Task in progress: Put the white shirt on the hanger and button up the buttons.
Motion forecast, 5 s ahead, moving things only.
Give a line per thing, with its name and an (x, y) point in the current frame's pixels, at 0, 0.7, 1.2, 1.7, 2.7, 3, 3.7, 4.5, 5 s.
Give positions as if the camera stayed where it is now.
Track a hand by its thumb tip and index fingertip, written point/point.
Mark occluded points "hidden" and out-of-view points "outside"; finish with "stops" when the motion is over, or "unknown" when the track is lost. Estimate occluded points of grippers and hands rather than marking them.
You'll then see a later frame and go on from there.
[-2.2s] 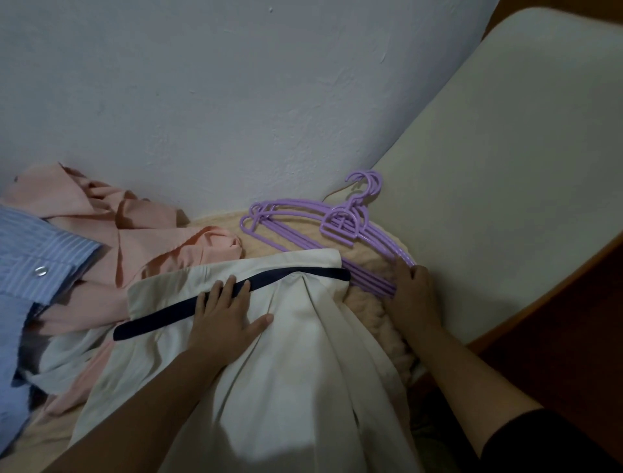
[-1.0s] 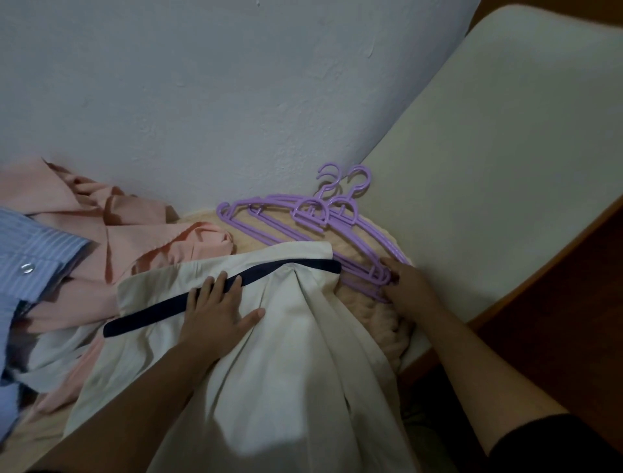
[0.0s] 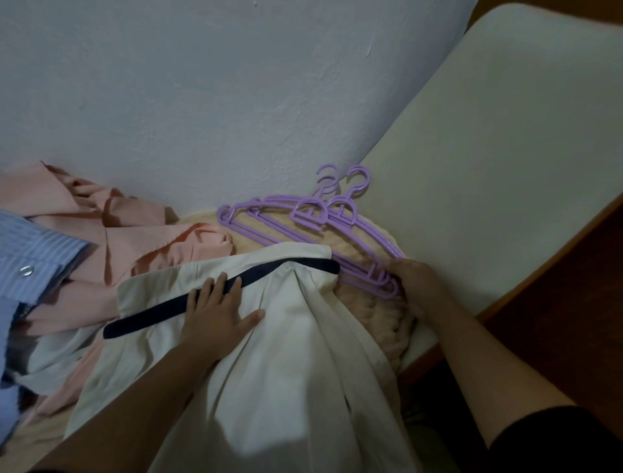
white shirt with navy trim: (273, 361) (273, 361) (273, 361) (273, 361) (273, 361) (273, 361) (273, 361) (245, 417) (253, 419)
purple plastic hanger: (309, 222) (310, 223) (309, 217) (311, 216) (303, 230) (303, 230) (304, 202) (287, 277) (300, 277)
purple plastic hanger: (310, 225) (310, 226) (309, 225) (311, 223) (296, 227) stops
left hand: (260, 309)/(237, 274) (260, 310)/(237, 275) (261, 310)/(238, 276) (260, 310)/(238, 276) (260, 310)/(238, 276) (260, 311)/(239, 276) (250, 314)/(226, 275) (170, 347)/(154, 299) (163, 335)/(161, 319)
right hand: (382, 266)/(375, 267) (382, 273)/(380, 272) (383, 273)/(383, 276) (379, 265)/(384, 273) (370, 277)/(368, 273) (350, 297)/(374, 254) (339, 270)/(365, 228) (353, 322)/(366, 269) (384, 318)/(380, 266)

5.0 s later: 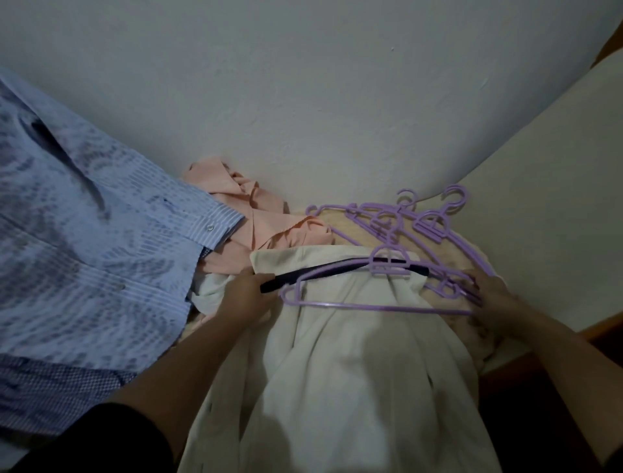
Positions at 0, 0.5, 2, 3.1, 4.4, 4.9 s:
white shirt with navy trim: (346, 371) (341, 378) (276, 331) (285, 327) (301, 318) (297, 315)
purple plastic hanger: (388, 274) (353, 270) (265, 258) (270, 256) (280, 240) (284, 241)
left hand: (282, 291)/(280, 281) (286, 247)/(281, 224) (248, 291)/(248, 224) (257, 291)/(256, 240) (286, 275)/(267, 235) (291, 270)/(276, 230)
right hand: (468, 325)/(469, 278) (425, 326)/(426, 272) (306, 298)/(318, 278) (327, 271)/(318, 267) (336, 295)/(351, 258) (320, 272)/(317, 258)

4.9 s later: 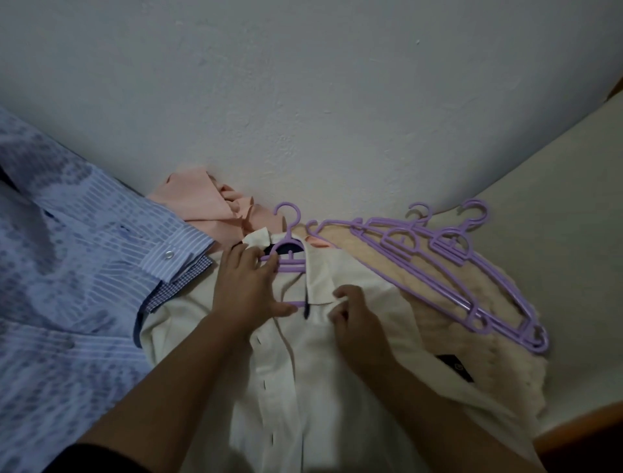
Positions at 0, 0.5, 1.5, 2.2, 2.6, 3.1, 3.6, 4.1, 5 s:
white shirt with navy trim: (311, 371) (302, 386) (294, 391) (296, 404) (300, 403) (304, 401) stops
left hand: (298, 305)/(276, 255) (290, 331)/(256, 299) (258, 312)/(252, 307) (281, 365)/(268, 367) (287, 354)/(284, 341) (285, 345)/(277, 326) (287, 340)/(276, 320) (281, 339)/(259, 321) (295, 336)/(278, 318)
right hand: (336, 310)/(332, 294) (318, 340)/(321, 327) (295, 315)/(295, 294) (298, 355)/(309, 332) (300, 344)/(297, 334) (296, 336)/(296, 326) (298, 332)/(305, 320) (302, 329)/(308, 322) (307, 333)/(315, 324)

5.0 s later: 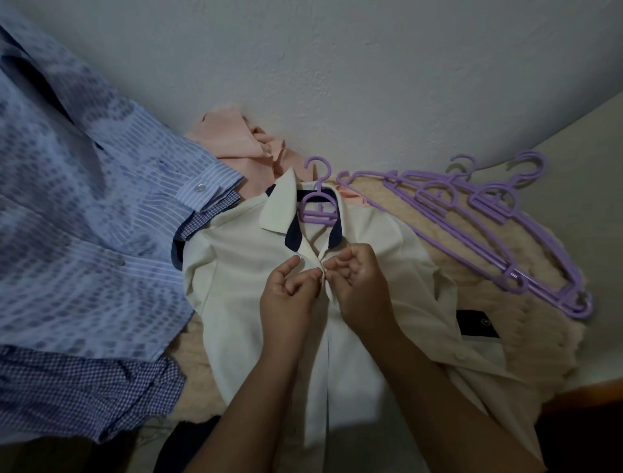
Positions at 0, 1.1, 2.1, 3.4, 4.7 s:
white shirt with navy trim: (323, 330) (326, 328) (336, 353) (328, 347) (323, 321)
left hand: (317, 272)/(303, 254) (315, 267)/(307, 255) (332, 335)/(320, 323) (331, 331)/(319, 318) (305, 295)/(294, 282)
right hand: (330, 271)/(337, 260) (329, 264)/(322, 257) (362, 330)/(353, 316) (334, 320)/(326, 309) (333, 283)/(321, 269)

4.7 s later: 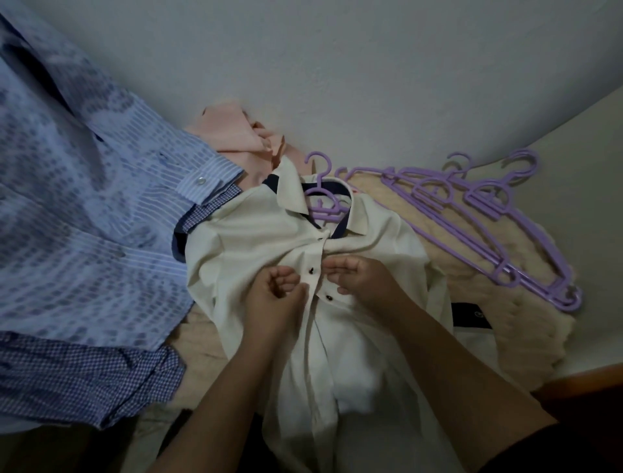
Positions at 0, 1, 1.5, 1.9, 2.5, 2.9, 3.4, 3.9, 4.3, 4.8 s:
white shirt with navy trim: (321, 312) (324, 333) (327, 332) (330, 336) (331, 335) (329, 334) (325, 329) (308, 320) (302, 291) (307, 295)
left hand: (303, 287)/(293, 274) (314, 327)/(305, 318) (314, 314)/(308, 305) (328, 330)/(317, 314) (331, 328)/(327, 320) (319, 322)/(307, 305) (287, 317)/(248, 279) (248, 250)/(218, 229) (268, 217)/(250, 180) (295, 254)/(280, 229)
right hand: (331, 275)/(319, 262) (330, 328)/(333, 321) (330, 318)/(339, 304) (336, 323)/(329, 317) (337, 322)/(337, 319) (334, 322)/(341, 297) (343, 314)/(351, 284) (337, 270)/(346, 239) (318, 224)/(327, 206) (309, 251)/(314, 230)

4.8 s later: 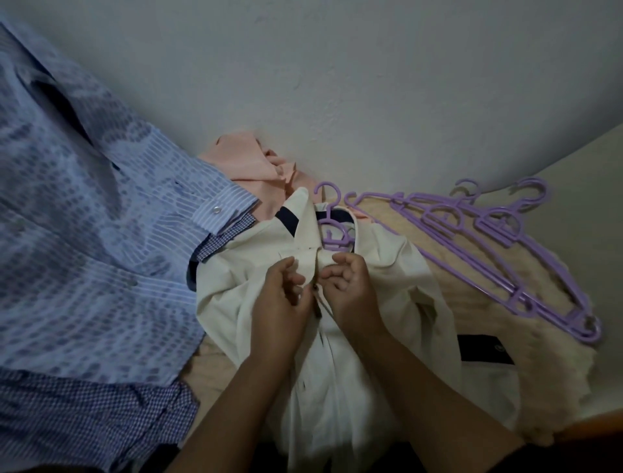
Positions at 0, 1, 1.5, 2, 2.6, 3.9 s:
white shirt with navy trim: (323, 327) (324, 337) (325, 339) (325, 341) (325, 340) (334, 298)
left hand: (310, 285)/(295, 259) (310, 294)/(290, 274) (313, 297)/(299, 281) (320, 315)/(303, 290) (319, 314)/(310, 301) (277, 209)/(259, 180)
right hand: (324, 281)/(330, 260) (318, 297)/(334, 279) (329, 301)/(345, 284) (324, 307)/(318, 297) (330, 308)/(330, 294) (388, 208)/(400, 190)

